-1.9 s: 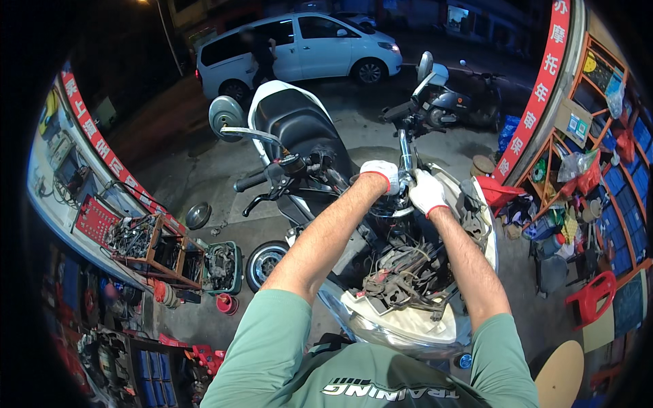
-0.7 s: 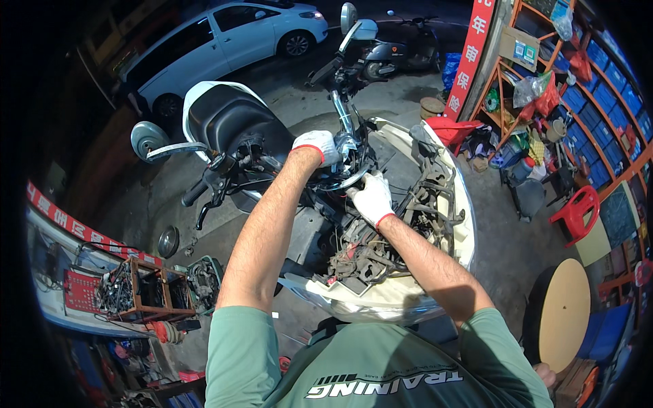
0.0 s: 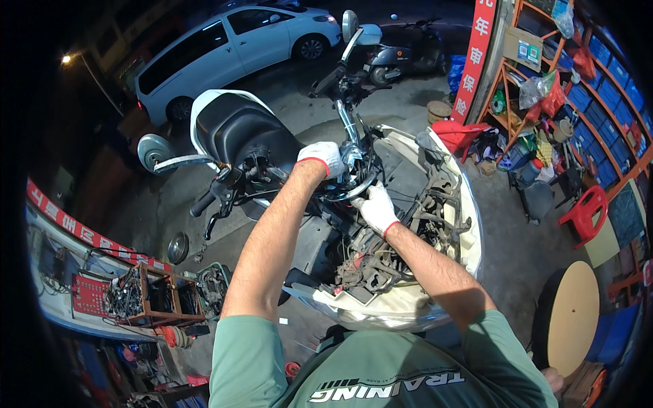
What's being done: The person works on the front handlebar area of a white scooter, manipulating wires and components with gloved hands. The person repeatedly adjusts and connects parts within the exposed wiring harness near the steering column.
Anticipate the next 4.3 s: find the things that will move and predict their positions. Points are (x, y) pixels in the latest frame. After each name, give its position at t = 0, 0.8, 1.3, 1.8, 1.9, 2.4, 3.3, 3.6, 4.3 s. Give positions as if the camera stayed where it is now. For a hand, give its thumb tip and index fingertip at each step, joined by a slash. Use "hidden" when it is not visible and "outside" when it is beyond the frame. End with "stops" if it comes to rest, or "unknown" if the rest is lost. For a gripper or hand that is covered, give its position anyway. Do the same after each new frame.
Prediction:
right hand: (354, 200)/(356, 196) (367, 194)/(368, 186) (359, 195)/(359, 186) (358, 197)/(359, 187) (358, 197)/(359, 190) (364, 193)/(363, 187) (365, 191)/(365, 185) (364, 194)/(362, 188) (373, 189)/(378, 183)

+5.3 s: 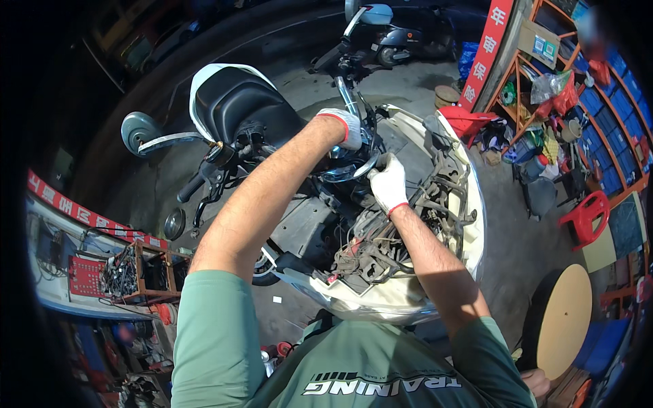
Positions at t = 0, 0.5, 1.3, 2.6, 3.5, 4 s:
curved chrome handlebar cover: (353, 167) (349, 167) (347, 168) (349, 169) (340, 165) (337, 162)
left hand: (350, 142)/(343, 137) (355, 148)/(345, 140) (352, 147)/(347, 139) (359, 148)/(350, 138) (309, 186)/(307, 187) (310, 167)/(312, 167)
right hand: (371, 170)/(377, 164) (369, 170)/(374, 162) (369, 168)/(375, 161) (358, 170)/(373, 160) (352, 163)/(368, 155) (351, 162)/(367, 157)

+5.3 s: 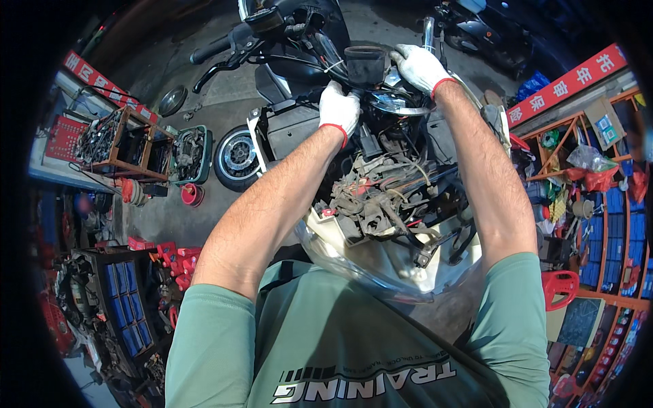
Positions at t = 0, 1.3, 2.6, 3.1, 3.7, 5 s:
curved chrome handlebar cover: (393, 103) (401, 108) (405, 112) (404, 111) (407, 111) (397, 114)
left hand: (360, 88)/(352, 87) (379, 105)/(390, 104) (391, 114)/(390, 110) (394, 115)/(388, 112) stops
right hand: (392, 53)/(395, 50) (415, 75)/(410, 62) (417, 87)/(418, 72) (414, 83)/(413, 71) (421, 98)/(408, 70) (411, 99)/(407, 81)

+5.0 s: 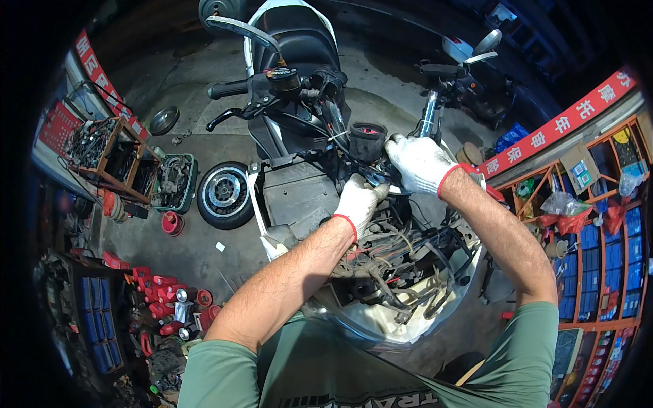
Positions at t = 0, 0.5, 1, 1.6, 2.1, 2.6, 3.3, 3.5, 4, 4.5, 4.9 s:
left hand: (388, 185)/(378, 182) (385, 186)/(379, 182) (385, 185)/(378, 185) (388, 184)/(377, 185) (384, 186)/(375, 184) (387, 186)/(378, 184) (382, 181)/(354, 163) (382, 179)/(351, 159) (352, 158)/(347, 149) (348, 159)/(351, 145) (353, 157)/(358, 146)
right hand: (402, 172)/(400, 154) (405, 171)/(401, 152) (398, 171)/(399, 151) (395, 179)/(399, 153) (397, 174)/(399, 149) (401, 175)/(400, 151) (415, 169)/(398, 146) (413, 168)/(396, 144) (413, 167)/(396, 146) (408, 165)/(392, 144) (407, 173)/(398, 146)

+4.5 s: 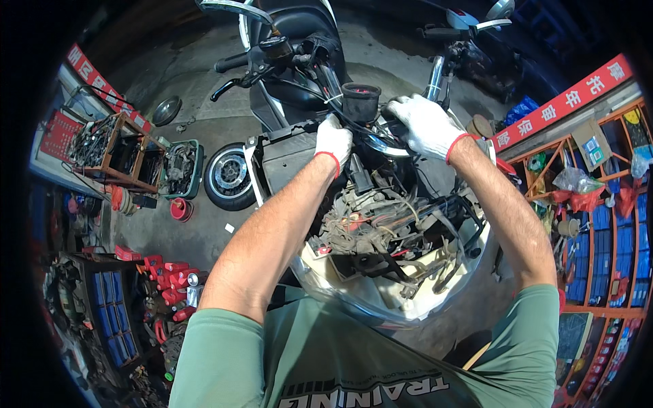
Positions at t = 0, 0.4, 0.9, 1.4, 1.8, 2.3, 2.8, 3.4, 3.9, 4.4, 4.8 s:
left hand: (349, 128)/(351, 113) (354, 125)/(358, 114) (350, 120)/(354, 111) (364, 142)/(379, 150) (362, 141)/(376, 147) (369, 141)/(377, 148) (373, 141)/(377, 151) (378, 140)/(383, 149) (378, 140)/(386, 149) (377, 137)/(388, 150) (387, 143)/(395, 156)
right hand: (410, 130)/(392, 109) (410, 138)/(399, 110) (408, 131)/(396, 115) (399, 136)/(389, 111) (406, 128)/(399, 110) (412, 149)/(411, 140) (410, 144)/(407, 136) (392, 143)/(403, 133) (392, 142)/(398, 125) (386, 146)/(400, 133) (393, 141)/(406, 129)

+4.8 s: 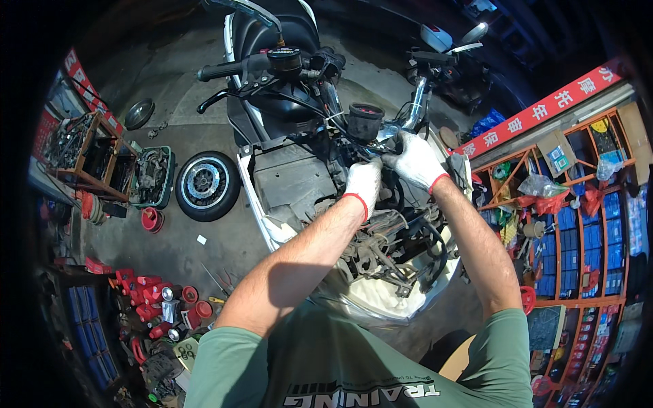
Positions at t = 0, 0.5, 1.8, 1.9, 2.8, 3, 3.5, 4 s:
left hand: (378, 157)/(384, 169) (377, 158)/(384, 164) (369, 156)/(374, 165) (368, 156)/(374, 166) stops
right hand: (385, 156)/(395, 144) (389, 153)/(392, 146) (393, 159)/(393, 148) (393, 159)/(392, 148) (425, 151)/(422, 147) (413, 148)/(412, 142) (414, 144)/(410, 138) (413, 146)/(411, 132)

